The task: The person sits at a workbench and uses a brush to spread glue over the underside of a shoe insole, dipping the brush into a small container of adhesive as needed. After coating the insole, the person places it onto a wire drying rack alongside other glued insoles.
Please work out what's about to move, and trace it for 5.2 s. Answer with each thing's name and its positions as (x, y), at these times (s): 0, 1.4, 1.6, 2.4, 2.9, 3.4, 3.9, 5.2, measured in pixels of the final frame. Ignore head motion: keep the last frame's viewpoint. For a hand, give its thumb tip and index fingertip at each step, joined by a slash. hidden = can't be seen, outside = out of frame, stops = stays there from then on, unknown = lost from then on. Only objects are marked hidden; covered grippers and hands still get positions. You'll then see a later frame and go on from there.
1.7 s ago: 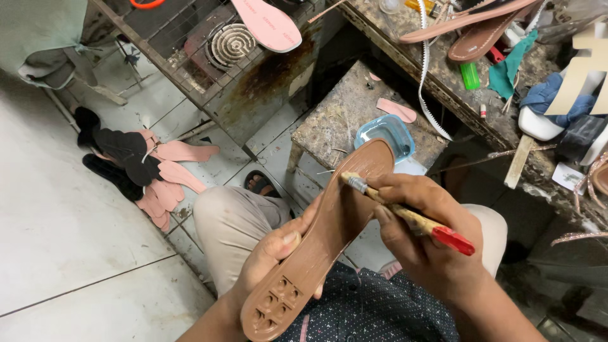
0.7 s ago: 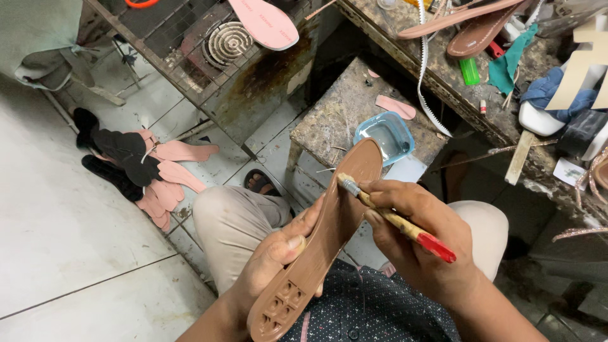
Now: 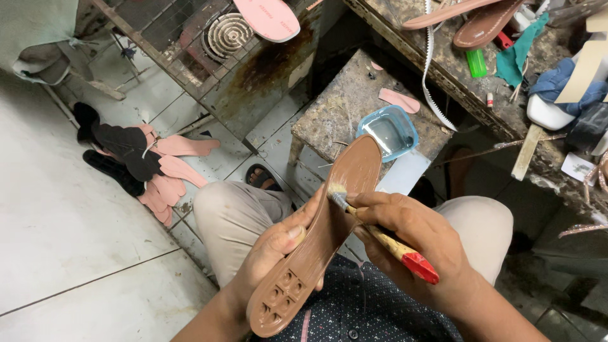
brown shoe sole: (320, 234) (328, 204) (329, 216) (354, 161) (376, 172) (389, 157) (388, 168) (392, 179)
wooden brush with red handle tip: (384, 237) (420, 188) (419, 189) (427, 156) (440, 187) (464, 170) (449, 198) (450, 241)
left hand: (296, 230)/(326, 193) (295, 210)/(326, 173) (298, 222)/(332, 183) (325, 157)/(353, 136) (352, 171)/(371, 142) (364, 155)/(380, 130) (364, 170)/(383, 135) (365, 188)/(382, 154)
right hand: (358, 233)/(365, 214) (395, 198)/(395, 174) (396, 196)/(396, 175) (394, 160)/(403, 136) (411, 192)/(418, 161) (431, 170)/(447, 141) (418, 198)/(430, 173) (417, 235)/(429, 213)

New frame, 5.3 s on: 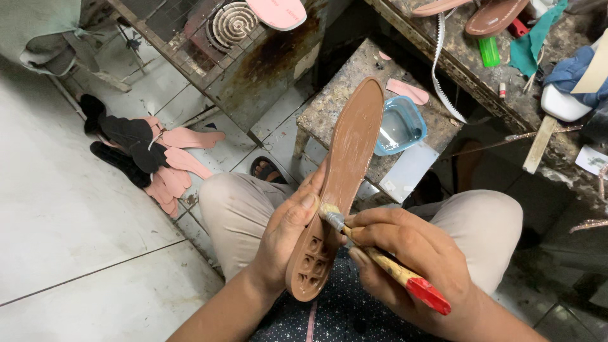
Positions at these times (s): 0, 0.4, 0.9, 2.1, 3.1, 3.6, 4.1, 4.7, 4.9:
brown shoe sole: (339, 187) (347, 160) (352, 175) (340, 146) (367, 142) (368, 133) (354, 133) (355, 133) (355, 143)
wooden brush with red handle tip: (384, 260) (392, 248) (398, 239) (376, 252) (410, 192) (410, 192) (388, 207) (382, 214) (376, 220)
left hand: (308, 201)/(335, 160) (319, 171)/(336, 136) (323, 184)/(348, 147) (318, 150)/(330, 118) (338, 143)/(364, 115) (341, 130)/(367, 105) (326, 129)/(351, 107) (328, 122)/(355, 104) (323, 135)/(348, 123)
right hand: (354, 253)/(362, 231) (358, 241)/(367, 219) (369, 235)/(377, 209) (351, 241)/(356, 215) (382, 186)/(395, 164) (380, 193)/(390, 165) (361, 207)/(366, 178) (353, 209)/(360, 184) (345, 215)/(350, 191)

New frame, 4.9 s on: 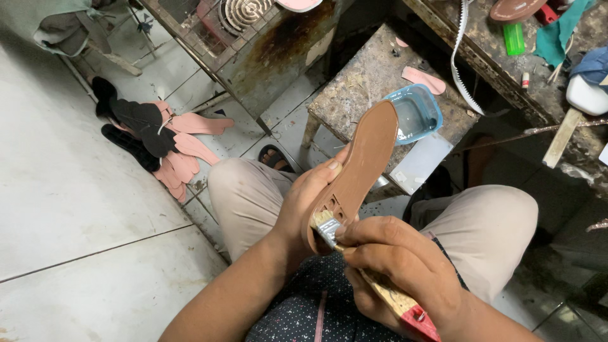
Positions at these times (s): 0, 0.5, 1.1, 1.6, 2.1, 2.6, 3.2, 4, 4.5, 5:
brown shoe sole: (357, 175) (394, 152) (410, 181) (412, 193) (411, 205) (398, 237) (404, 211) (392, 202) (413, 184) (404, 147)
wooden brush with red handle tip: (375, 280) (428, 247) (481, 240) (478, 261) (478, 277) (487, 282) (475, 274) (462, 256) (509, 170) (459, 88)
left hand: (326, 168)/(351, 152) (320, 168)/(378, 141) (369, 234)/(369, 146) (383, 253)/(385, 165) (394, 261)/(393, 173) (397, 275)/(395, 190) (398, 253)/(396, 178) (392, 235)/(392, 169) (376, 194)/(376, 139) (357, 149)/(356, 108)
right hand: (345, 268)/(350, 251) (381, 227)/(404, 205) (423, 222)/(446, 200) (418, 238)/(441, 218) (415, 257)/(439, 237) (429, 259)/(456, 242) (423, 256)/(441, 239) (418, 246)/(432, 222) (470, 174)/(476, 151) (450, 99)/(450, 81)

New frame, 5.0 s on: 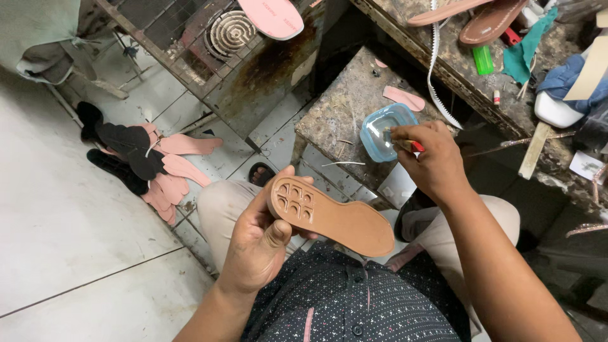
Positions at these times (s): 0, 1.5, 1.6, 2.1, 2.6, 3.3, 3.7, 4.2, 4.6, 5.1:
brown shoe sole: (333, 218) (378, 141) (369, 146) (353, 165) (372, 165) (322, 173) (287, 197) (262, 185) (262, 166) (269, 158)
wooden brush with red handle tip: (403, 143) (413, 202) (425, 196) (404, 199) (421, 167) (365, 168) (338, 186) (334, 156) (357, 123) (356, 109)
left hand: (278, 226)/(291, 172) (346, 168)/(349, 108) (341, 167)/(349, 110) (333, 169)/(352, 121) (320, 124)/(343, 78) (294, 127)/(318, 86) (262, 133)/(306, 97) (266, 88)/(315, 91) (280, 67)/(321, 84) (296, 61)/(331, 78)
right hand: (396, 152)/(393, 136) (377, 190)/(397, 167) (382, 185)/(400, 156) (368, 192)/(385, 164) (384, 162)/(403, 129) (334, 156)/(347, 124) (304, 173)/(316, 145) (306, 145)/(316, 120) (327, 113)/(338, 90) (329, 106)/(339, 79)

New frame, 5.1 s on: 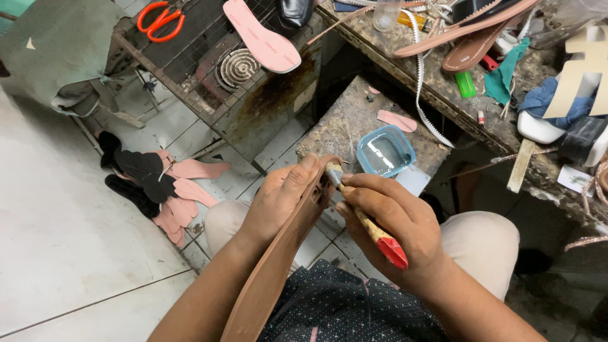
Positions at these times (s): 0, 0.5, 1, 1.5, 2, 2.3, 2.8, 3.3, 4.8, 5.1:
brown shoe sole: (278, 249) (287, 249) (292, 238) (297, 240) (303, 226) (292, 206) (309, 217) (318, 178) (335, 143) (335, 143)
wooden brush with red handle tip: (366, 219) (365, 232) (389, 202) (381, 214) (377, 215) (437, 119) (407, 95) (435, 92) (413, 91) (410, 88)
left hand: (307, 159)/(340, 166) (315, 156)/(343, 172) (324, 146)/(354, 155) (327, 146)/(351, 165) (320, 133)/(348, 151) (288, 126)/(325, 146) (297, 153)/(337, 170) (302, 142)/(339, 150) (326, 104)/(358, 115) (331, 101)/(363, 111)
right hand: (339, 211)/(349, 192) (340, 223)/(348, 204) (366, 196)/(371, 176) (356, 207)/(363, 187) (352, 214)/(356, 193) (413, 120)/(420, 108) (397, 104)/(406, 102) (426, 93)/(431, 88) (393, 95)/(400, 68) (390, 93)/(396, 65)

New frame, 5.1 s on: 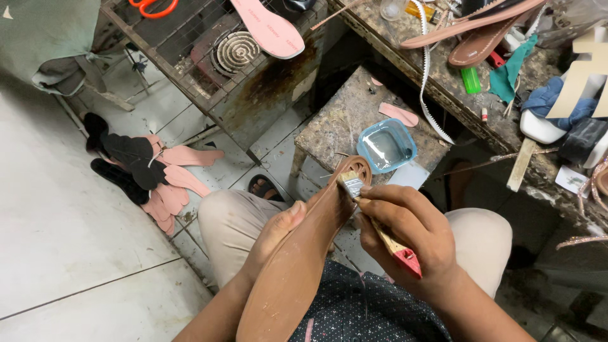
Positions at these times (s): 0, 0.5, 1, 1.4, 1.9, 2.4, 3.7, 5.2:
brown shoe sole: (300, 249) (301, 244) (301, 236) (304, 241) (306, 236) (294, 239) (316, 187) (326, 206)
wooden brush with red handle tip: (380, 228) (388, 221) (369, 215) (357, 240) (347, 260) (380, 262) (360, 226) (372, 246)
left hand: (297, 199)/(334, 208) (299, 196)/(335, 198) (298, 192)/(332, 187) (300, 197)/(332, 183) (300, 189)/(335, 174) (295, 200)/(331, 200) (299, 148)/(338, 155) (307, 172)/(339, 178)
right hand: (359, 223)/(366, 202) (367, 214)/(374, 194) (348, 210)/(354, 190) (341, 229)/(342, 212) (326, 244)/(330, 230) (346, 250)/(352, 234) (337, 235)/(335, 221) (351, 247)/(355, 226)

